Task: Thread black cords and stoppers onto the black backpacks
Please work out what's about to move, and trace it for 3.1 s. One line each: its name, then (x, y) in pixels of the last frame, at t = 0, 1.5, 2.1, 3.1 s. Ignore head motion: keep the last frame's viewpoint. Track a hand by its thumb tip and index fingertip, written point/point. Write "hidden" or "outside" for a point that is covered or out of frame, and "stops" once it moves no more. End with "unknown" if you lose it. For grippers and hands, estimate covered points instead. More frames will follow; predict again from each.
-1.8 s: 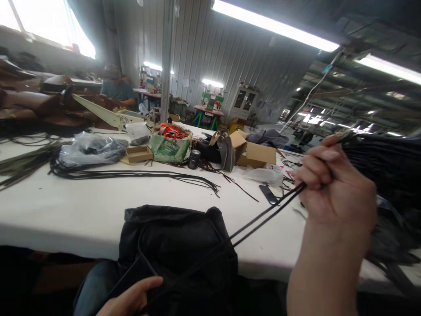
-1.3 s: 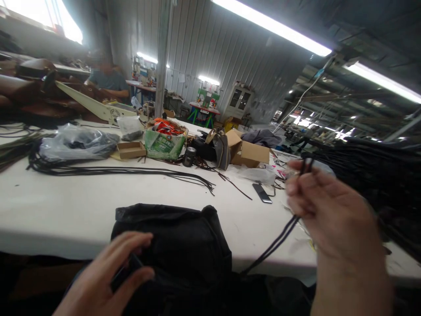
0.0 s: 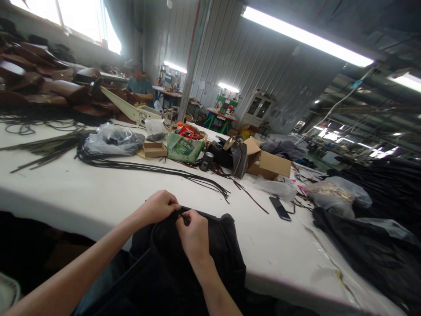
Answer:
black backpack: (191, 263) (189, 257) stops
left hand: (179, 207)/(176, 214) (204, 214)/(201, 220) (208, 214)/(199, 223) (209, 221)/(205, 223)
right hand: (181, 218)/(179, 218) (215, 231)/(212, 232) (211, 227)/(209, 229) (209, 225)/(206, 229)

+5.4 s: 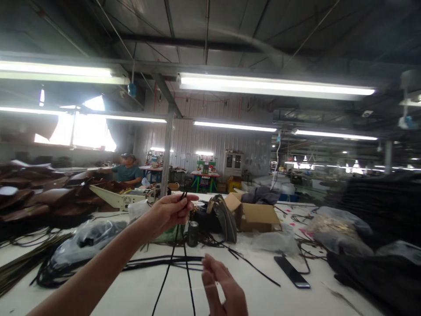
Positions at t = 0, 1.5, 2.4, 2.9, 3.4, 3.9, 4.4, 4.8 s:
black cord: (182, 237) (174, 235) (189, 232) (191, 199) (182, 221) (171, 240) (174, 243) (174, 241)
left hand: (193, 201)/(198, 199) (181, 196)/(184, 195) (184, 174)/(182, 178) (198, 139)/(204, 138) unknown

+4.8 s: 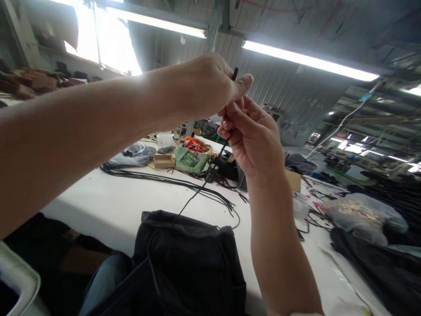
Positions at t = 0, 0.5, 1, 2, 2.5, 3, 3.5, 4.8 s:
black backpack: (189, 267) (189, 267) (171, 268) (171, 271) (168, 280) (166, 293) (171, 293) (168, 286)
black cord: (210, 171) (209, 205) (185, 215) (203, 221) (199, 225) (168, 230) (169, 223) (169, 223)
left hand: (253, 82)/(235, 109) (145, 203)/(147, 195) (140, 221)/(152, 212) (141, 221)/(149, 223) (137, 222)/(145, 220) (132, 241)/(136, 242) (153, 222)/(140, 246) (129, 250)/(126, 225)
right hand: (224, 102)/(223, 96) (196, 169)/(197, 172) (152, 222)/(149, 221) (146, 233)/(147, 232) (141, 248)/(146, 246) (133, 284)/(147, 271) (130, 288)/(129, 286) (149, 225)/(149, 234)

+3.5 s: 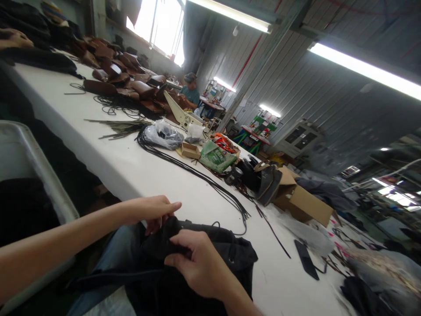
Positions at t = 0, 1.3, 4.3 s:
black backpack: (191, 281) (187, 273) (190, 274)
black cord: (217, 224) (217, 224) (140, 223)
left hand: (187, 209)/(169, 226) (159, 226)/(157, 202) (157, 172)/(158, 174)
right hand: (164, 263)/(166, 262) (180, 210)/(177, 218) (184, 209)/(183, 216)

